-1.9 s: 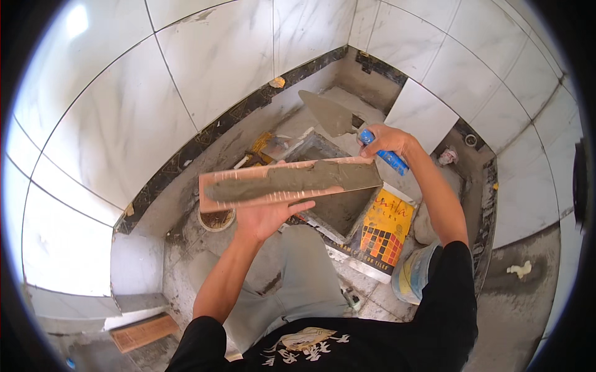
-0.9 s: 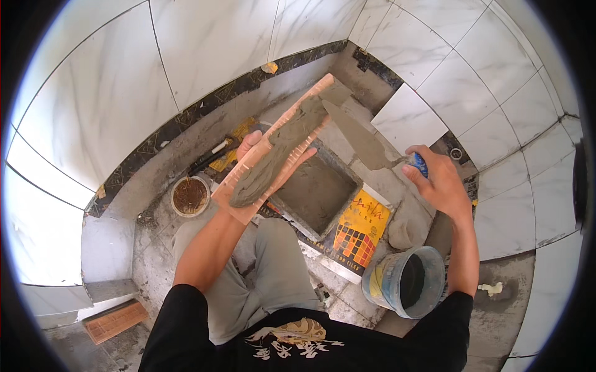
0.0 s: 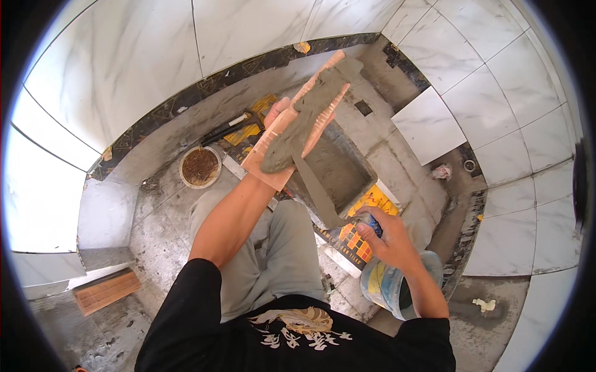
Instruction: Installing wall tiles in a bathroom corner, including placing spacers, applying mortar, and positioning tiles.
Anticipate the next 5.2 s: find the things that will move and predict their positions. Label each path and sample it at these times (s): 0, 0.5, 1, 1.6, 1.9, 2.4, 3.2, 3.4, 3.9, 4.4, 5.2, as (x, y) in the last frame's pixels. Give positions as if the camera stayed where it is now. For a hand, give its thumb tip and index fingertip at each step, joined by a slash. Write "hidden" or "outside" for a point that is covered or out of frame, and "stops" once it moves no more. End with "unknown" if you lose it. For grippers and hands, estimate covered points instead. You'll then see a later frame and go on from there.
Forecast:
long narrow white tile strip: (300, 121) (292, 115) (297, 116) (298, 115) (298, 115) (294, 111) (282, 108) (280, 104) (272, 104) (278, 100) (288, 116)
blue-handled trowel: (331, 210) (345, 189) (357, 160) (376, 117) (380, 136) (367, 151) (340, 159) (327, 176) (339, 171) (336, 156) (357, 106)
left hand: (291, 98)/(324, 83) (280, 95)/(312, 84) (280, 93)/(313, 83) (276, 92)/(313, 81) (275, 93)/(310, 83) (275, 90)/(310, 77) (265, 85)/(298, 70) (263, 86)/(297, 72) (255, 85)/(291, 70) (253, 86)/(287, 74) (267, 100)/(301, 87)
right hand: (359, 227)/(362, 216) (373, 221)/(380, 198) (383, 187)/(389, 165) (396, 142)/(402, 131) (398, 154)/(406, 144) (386, 158)/(387, 150) (363, 175)/(368, 160) (356, 191)/(359, 171) (365, 198)/(372, 176) (343, 186)/(354, 168) (370, 132)/(374, 121)

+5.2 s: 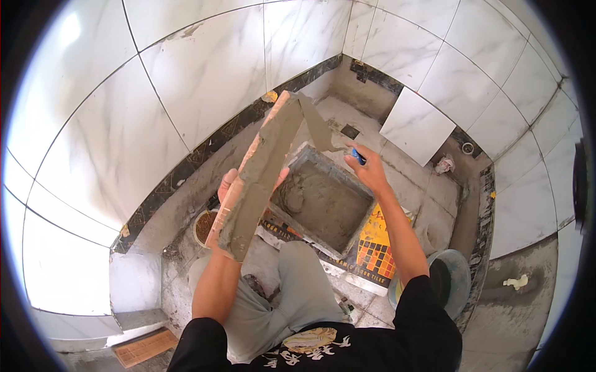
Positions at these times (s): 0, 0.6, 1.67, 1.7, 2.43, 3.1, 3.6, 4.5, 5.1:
long narrow white tile strip: (258, 174) (169, 250) (140, 348) (139, 350) hidden hidden hidden hidden hidden
blue-handled trowel: (328, 138) (326, 228) hidden hidden hidden hidden hidden hidden hidden
left hand: (235, 168)/(263, 144) (148, 254)/(165, 207) (120, 362)/(116, 328) (120, 365)/(115, 331) unknown
right hand: (346, 159)/(348, 146) (340, 236)/(344, 229) (117, 292)/(102, 278) (118, 298)/(99, 283) (63, 334)/(58, 334) unknown

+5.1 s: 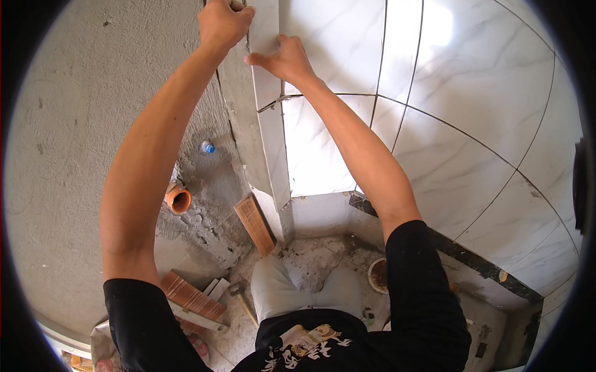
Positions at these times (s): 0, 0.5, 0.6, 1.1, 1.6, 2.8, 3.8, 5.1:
long narrow white tile strip: (265, 39) (267, 35) (267, 35) (266, 26) (263, 26) (273, 74) (267, 61) (265, 47)
left hand: (252, 9)/(243, 15) (254, 9)/(246, 14) (255, 9)/(246, 14) (254, 12)/(245, 16) (256, 10)/(242, 12) (170, 184)/(167, 180) (254, 118)/(259, 108) (262, 14)/outside
right hand: (245, 62)/(274, 50) (244, 62)/(271, 49) (246, 61)/(272, 49) (250, 61)/(277, 51) (244, 63)/(278, 45) (251, 56)/(277, 27) (250, 58)/(279, 24) (247, 71)/(277, 44)

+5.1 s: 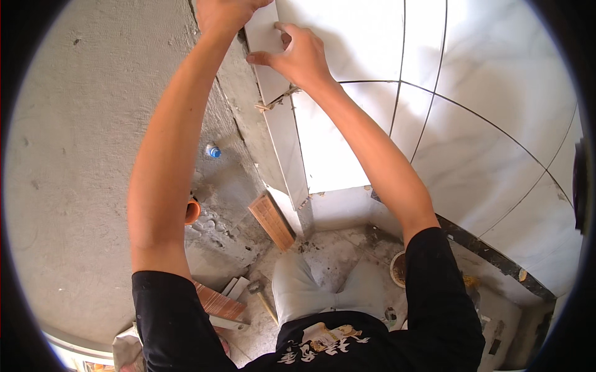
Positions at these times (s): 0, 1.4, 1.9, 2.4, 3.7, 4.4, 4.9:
long narrow white tile strip: (264, 33) hidden (278, 45) (245, 23) (232, 27) (237, 18) (231, 16)
rubber mallet with wooden handle: (262, 296) (262, 296) (263, 289) (302, 221) (367, 108) (361, 98) (367, 91)
right hand: (246, 62)/(279, 27) (252, 306)/(253, 306) (257, 300)/(258, 299) (287, 233)/(294, 244) (351, 83)/(336, 86) (340, 75)/(326, 79) (348, 63)/(332, 65)

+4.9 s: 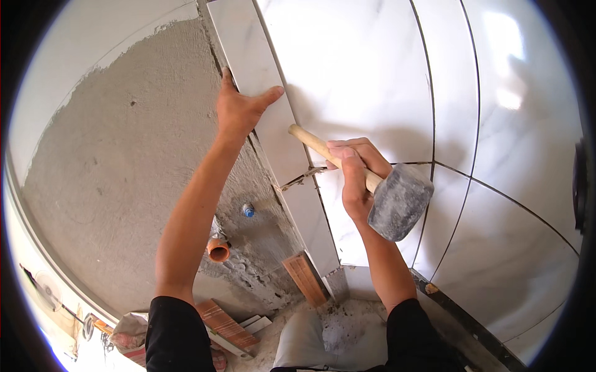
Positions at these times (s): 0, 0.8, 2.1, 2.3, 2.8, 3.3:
rubber mallet with wooden handle: (371, 181) (369, 170) (349, 64) (348, 70) (352, 65) (348, 52)
right hand: (347, 151)/(333, 152) (343, 150)/(328, 153) (298, 65)/(296, 62) (302, 57)/(294, 61) (313, 47)/(293, 55) (306, 40)/(292, 47)

